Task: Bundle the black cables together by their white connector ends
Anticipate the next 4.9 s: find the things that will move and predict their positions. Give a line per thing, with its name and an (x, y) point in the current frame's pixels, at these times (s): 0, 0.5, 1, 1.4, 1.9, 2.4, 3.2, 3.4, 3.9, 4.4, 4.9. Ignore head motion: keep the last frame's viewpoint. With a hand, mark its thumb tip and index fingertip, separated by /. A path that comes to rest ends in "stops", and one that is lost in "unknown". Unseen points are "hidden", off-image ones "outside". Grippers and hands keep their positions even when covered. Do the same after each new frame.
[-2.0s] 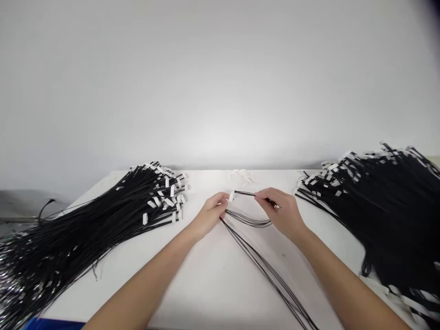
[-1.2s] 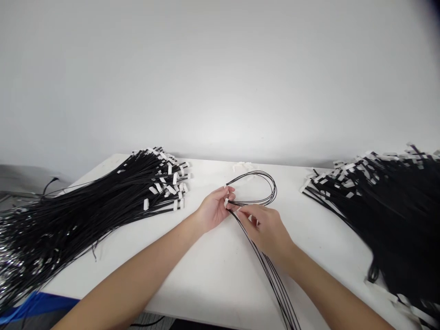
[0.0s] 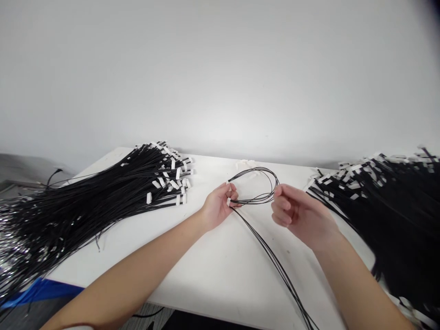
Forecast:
black cable bundle with white connectors: (243, 202) (244, 206) (245, 212) (247, 213) (247, 214) (247, 215) (245, 217) (245, 215) (243, 203) stops
left hand: (231, 185)/(234, 189) (232, 186)/(235, 192) (233, 184)/(239, 192) (235, 186)/(242, 192) (237, 187)/(244, 192) (237, 188)/(244, 195) (242, 194)/(249, 201) (238, 191)/(247, 196) (231, 186)/(237, 188) (233, 189)/(238, 190) (235, 189)/(239, 191)
right hand: (283, 190)/(276, 195) (319, 174)/(317, 163) (263, 203)/(261, 205) (261, 203)/(259, 205) (261, 203)/(260, 205) (260, 207)/(256, 207) (253, 207)/(249, 206) (255, 205)/(249, 197) (251, 220)/(251, 225) (251, 213)/(250, 209) (249, 215)/(247, 219)

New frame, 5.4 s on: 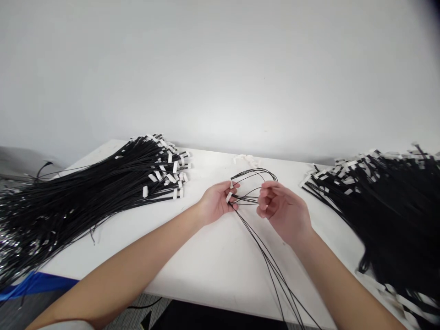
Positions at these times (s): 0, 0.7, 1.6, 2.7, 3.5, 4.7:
black cable bundle with white connectors: (243, 198) (244, 202) (245, 204) (244, 204) stops
right hand: (274, 187)/(265, 186) (323, 168)/(316, 168) (260, 200)/(266, 210) (259, 205)/(261, 213) (262, 204)/(263, 210) (263, 199)/(260, 201)

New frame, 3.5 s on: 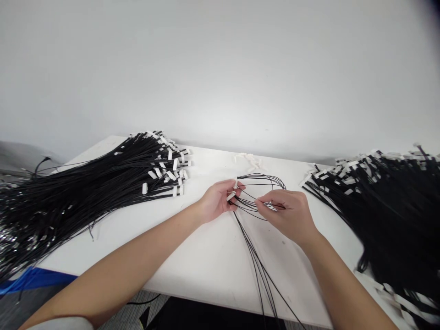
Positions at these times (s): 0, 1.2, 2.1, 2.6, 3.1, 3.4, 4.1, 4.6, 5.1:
left hand: (236, 181)/(244, 188) (237, 182)/(244, 189) (238, 185)/(245, 194) (238, 185)/(244, 194) (238, 185)/(243, 194) (240, 188)/(245, 196) (241, 191)/(245, 200) (242, 191)/(246, 199) (245, 194)/(250, 203)
right hand: (262, 203)/(263, 209) (264, 197)/(260, 199) (255, 201)/(251, 200) (254, 201)/(250, 201) (253, 202)/(249, 202) (250, 202)/(249, 200) (250, 204)/(244, 203) stops

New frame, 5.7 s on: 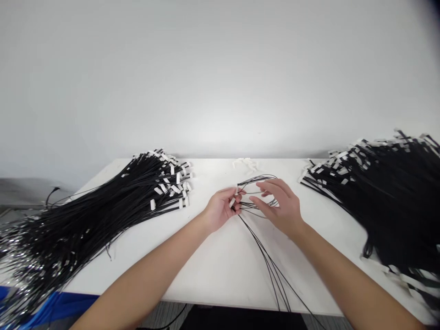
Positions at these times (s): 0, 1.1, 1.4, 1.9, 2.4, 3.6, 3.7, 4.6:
black cable bundle with white connectors: (245, 204) (247, 194) (247, 195) (247, 197) (247, 199) (249, 204) (248, 204) (248, 208)
left hand: (238, 189)/(245, 193) (231, 184)/(238, 187) (232, 185)/(238, 187) (232, 185)/(238, 187) (234, 185)/(240, 188) (237, 188)/(244, 191) (237, 188)/(245, 191) (241, 192)/(248, 196)
right hand: (257, 198)/(258, 186) (247, 207)/(253, 217) (247, 205)/(251, 212) (289, 185)/(272, 184) (332, 162)/(307, 155) (260, 194)/(268, 207) (260, 195)/(265, 207) (255, 202)/(253, 207)

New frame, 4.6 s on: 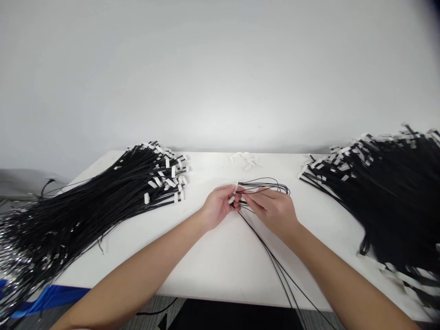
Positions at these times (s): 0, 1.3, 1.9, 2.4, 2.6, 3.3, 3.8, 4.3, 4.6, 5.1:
black cable bundle with white connectors: (243, 204) (243, 203) (244, 202) (243, 202) (243, 201) (243, 193) (243, 193) (241, 196) stops
left hand: (237, 187)/(244, 191) (237, 187)/(244, 191) (237, 186)/(246, 189) (237, 186)/(244, 189) (235, 184)/(244, 186) (230, 181)/(235, 182) stops
right hand: (251, 198)/(248, 202) (250, 198)/(245, 201) (249, 196)/(246, 199) (248, 196)/(245, 198) (250, 197)/(248, 193) (244, 205)/(246, 210) (244, 204)/(246, 206) (253, 197)/(245, 202) (275, 174)/(270, 175) (277, 178)/(272, 174)

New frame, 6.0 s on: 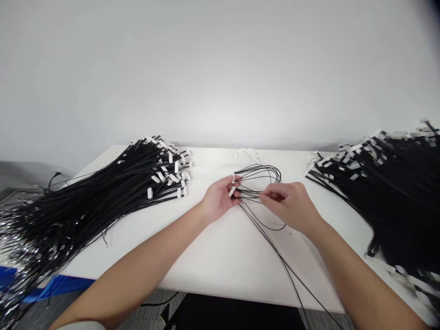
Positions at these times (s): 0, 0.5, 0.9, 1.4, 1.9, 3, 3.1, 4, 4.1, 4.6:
left hand: (234, 176)/(240, 179) (234, 175)/(240, 178) (234, 175)/(241, 178) (236, 177)/(242, 180) (241, 182)/(251, 185) (235, 174)/(241, 177) stops
right hand: (267, 198)/(268, 206) (268, 193)/(263, 196) (265, 197)/(263, 202) (269, 190)/(264, 191) (258, 192)/(257, 196) (254, 205)/(253, 208) (255, 202)/(254, 206) (248, 200)/(249, 209) (247, 201)/(247, 208) (249, 197)/(252, 202)

